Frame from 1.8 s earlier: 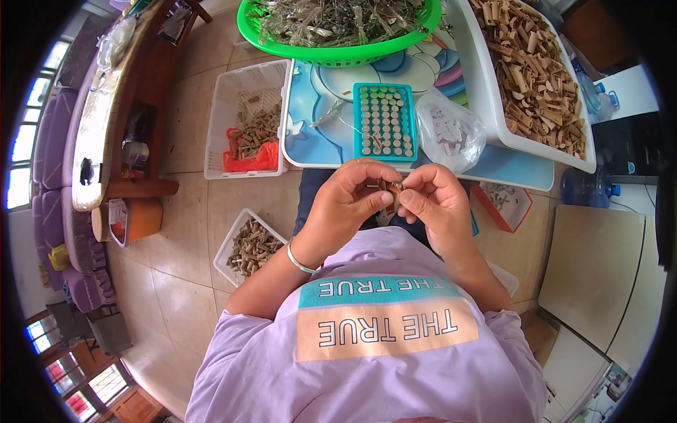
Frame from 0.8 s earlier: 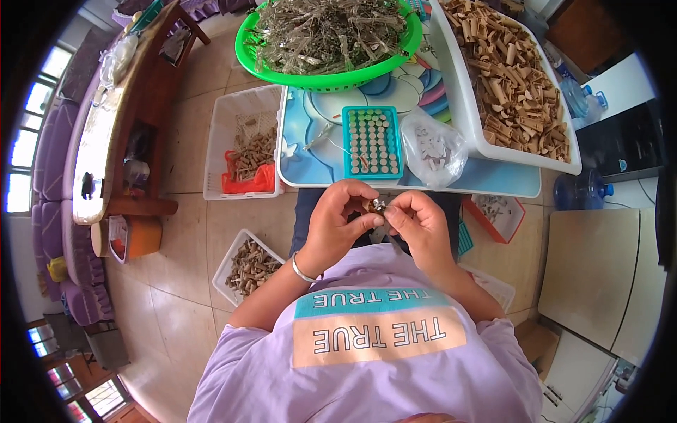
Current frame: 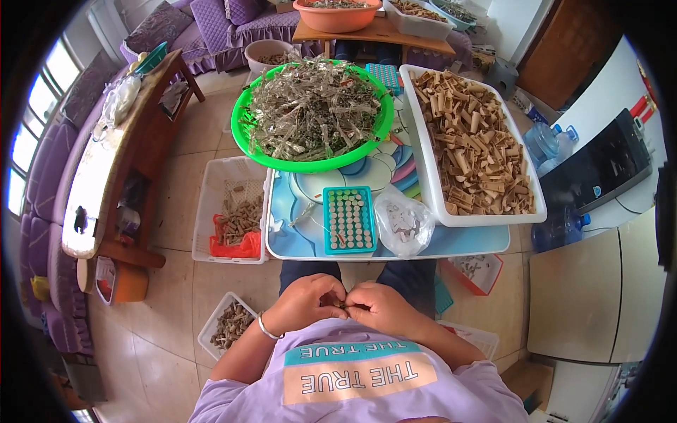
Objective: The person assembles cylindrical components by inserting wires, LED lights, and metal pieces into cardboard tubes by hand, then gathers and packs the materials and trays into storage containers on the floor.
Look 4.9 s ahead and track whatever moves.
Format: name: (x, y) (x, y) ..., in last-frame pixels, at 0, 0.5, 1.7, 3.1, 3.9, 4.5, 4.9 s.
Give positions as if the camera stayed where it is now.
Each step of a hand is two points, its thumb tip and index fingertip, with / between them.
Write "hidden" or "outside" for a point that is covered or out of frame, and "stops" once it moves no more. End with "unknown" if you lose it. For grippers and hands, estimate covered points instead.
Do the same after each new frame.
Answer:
brown half shell (base): (343, 307) (344, 280) (347, 276) (357, 278) (359, 289) (360, 282) (361, 289)
LED wire string: (351, 286) (349, 294) (356, 304) (356, 300) (351, 304) (355, 302) (357, 304)
left hand: (346, 318)/(342, 298) (340, 279)/(340, 267) (340, 270)/(342, 262) (355, 272)/(357, 264) (357, 281)/(361, 271) (357, 274)/(362, 266) (361, 280)/(366, 273)
right hand: (348, 313)/(350, 307) (357, 291)/(357, 279) (374, 256)/(371, 246) (376, 243)/(372, 236) (370, 278)/(367, 270) (377, 250)/(379, 243) (366, 279)/(369, 273)

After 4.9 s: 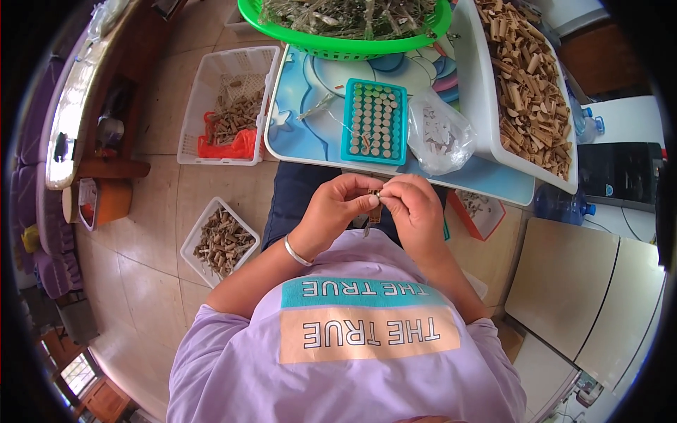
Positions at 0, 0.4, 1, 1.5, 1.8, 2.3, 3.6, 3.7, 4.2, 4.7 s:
brown half shell (base): (374, 209) (367, 230) (376, 210) (383, 196) (380, 204) (373, 195) (386, 195) (382, 195) (385, 210) (386, 217)
LED wire string: (367, 227) (372, 231) (378, 236) (391, 229) (393, 229) (385, 229) (404, 223) (405, 223) (393, 248) (391, 251)
brown half shell (cover): hidden hidden hidden (518, 149) (391, 189) (375, 190) (387, 193) (383, 195) (386, 209) (387, 217)
left hand: (376, 199)/(381, 191) (369, 223)/(373, 213) (373, 198)/(378, 191) (376, 186)/(382, 171) (375, 195)/(376, 177) (376, 204)/(360, 179) (373, 194)/(378, 179) (370, 191)/(378, 175) (376, 198)/(388, 186) (379, 204)/(387, 192)
right hand: (383, 199)/(387, 192) (376, 221)/(383, 219) (532, 154)/(535, 145) (520, 152)/(529, 129) (405, 203)/(412, 182) (388, 207)/(394, 191) (402, 198)/(418, 174) (420, 165)/(435, 148) (431, 163)/(435, 152) (400, 202)/(406, 197)

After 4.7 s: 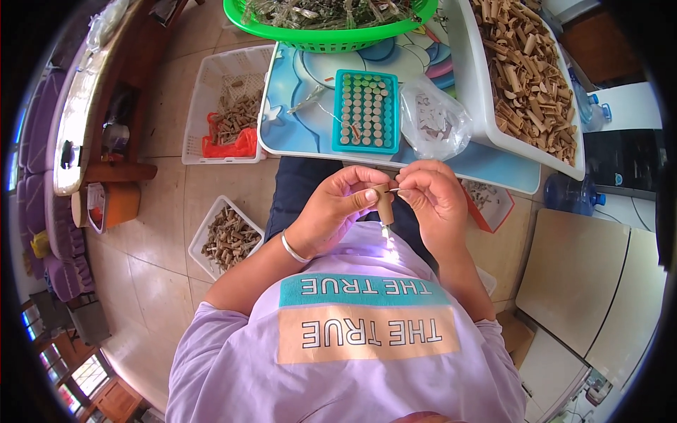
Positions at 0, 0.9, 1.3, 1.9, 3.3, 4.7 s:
brown half shell (base): (384, 205) (371, 213) (372, 220) (269, 173) hidden hidden
LED wire string: (389, 241) (377, 239) (379, 245) (300, 226) hidden hidden
brown half shell (cover): (385, 205) (372, 214) (374, 220) (270, 172) hidden hidden
left hand: (376, 191)/(385, 180) (365, 201)/(372, 189) (368, 207)/(369, 195) (250, 166)/(262, 148) (312, 155)/(320, 134) (294, 157)/(303, 143)
right hand: (398, 190)/(404, 185) (380, 201)/(387, 195) (387, 208)/(392, 203) (485, 120)/(498, 116) (382, 138)/(362, 123) (319, 131)/(315, 133)

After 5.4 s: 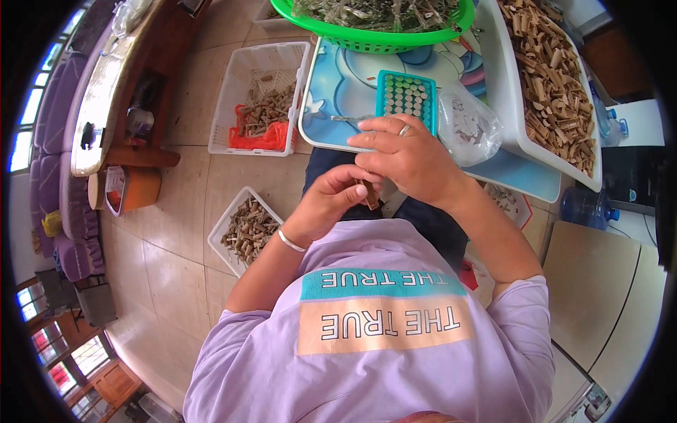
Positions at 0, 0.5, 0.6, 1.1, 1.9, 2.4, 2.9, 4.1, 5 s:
brown half shell (base): (368, 195) (354, 180) (368, 183) (387, 184) (381, 191) (378, 193) (379, 191) (381, 182) (395, 172)
LED wire string: (349, 119) (398, 233) (406, 171) (397, 184) (388, 192) (386, 195) (382, 195) (388, 203) (409, 200)
left hand: (363, 189)/(375, 179) (361, 188)/(353, 160) (375, 196)/(368, 169) (390, 200)/(389, 171) (388, 207)/(385, 180) (384, 207)/(385, 180) (373, 196)/(375, 170) (372, 176)/(377, 158) (386, 162)/(393, 152)
right hand: (377, 166)/(365, 160) (395, 177)/(395, 156) (397, 176)/(392, 161) (401, 189)/(404, 179) (396, 196)/(396, 185) (393, 201)/(396, 194) (388, 206)/(385, 186) (395, 205)/(394, 190) (420, 147)/(427, 145)

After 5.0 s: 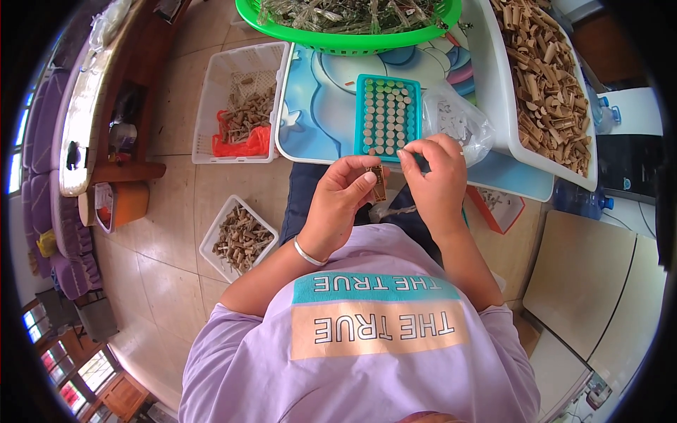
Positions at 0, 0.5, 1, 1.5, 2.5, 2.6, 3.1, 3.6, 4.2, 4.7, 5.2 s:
brown half shell (base): (378, 183) (379, 200) (379, 191) (384, 198) (382, 199) (384, 207) (389, 229) (395, 203) (391, 198) (390, 202) (394, 187)
LED wire string: (395, 210) (377, 218) (392, 224) (385, 217) (381, 222) (386, 225) (396, 228) (407, 230) (407, 238) (406, 238) hidden
brown half shell (cover): hidden hidden hidden hidden hidden hidden hidden hidden (578, 91) (405, 175) (400, 182)
left hand: (368, 173)/(375, 162) (376, 185)/(382, 175) (374, 179)/(378, 170) (380, 185)/(386, 174) (380, 183)/(385, 175) (381, 192)/(386, 183) (388, 224)/(392, 208) (390, 194)/(397, 183) (387, 185)/(391, 175) (386, 190)/(391, 174) (393, 194)/(389, 163)
right hand: (404, 155)/(412, 152) (390, 191)/(392, 186) (411, 148)/(403, 137) (396, 187)/(401, 181) (397, 179)/(403, 174) (395, 194)/(400, 189) (399, 224)/(409, 208) (578, 133)/(580, 136) (574, 99)/(574, 101) (414, 192)/(422, 182) (398, 206)/(413, 184)

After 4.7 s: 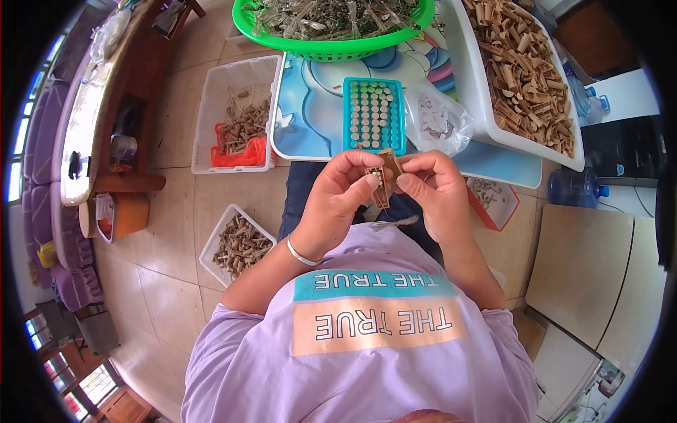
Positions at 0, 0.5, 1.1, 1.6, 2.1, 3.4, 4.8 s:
brown half shell (base): (379, 188) (382, 176) (390, 183) (397, 196) (383, 187) (377, 187) (365, 196)
LED wire string: (396, 222) hidden hidden hidden (370, 211) (368, 222) (361, 230)
brown half shell (cover): (391, 164) (387, 171) (394, 180) (399, 193) (384, 186) (378, 187) (366, 196)
small plastic tab: hidden hidden hidden hidden hidden (387, 177) (376, 187)
left hand: (374, 177)/(378, 163) (381, 182)/(376, 155) (391, 193)/(384, 158) (389, 201)/(393, 182) (376, 175)/(387, 165) (368, 171)/(382, 166) (359, 185)/(369, 176)
right hand: (401, 179)/(408, 169) (387, 194)/(400, 172) (387, 198)/(401, 175) (395, 206)/(399, 185) (430, 126)/(427, 116) (395, 177)/(401, 172) (383, 192)/(384, 184)

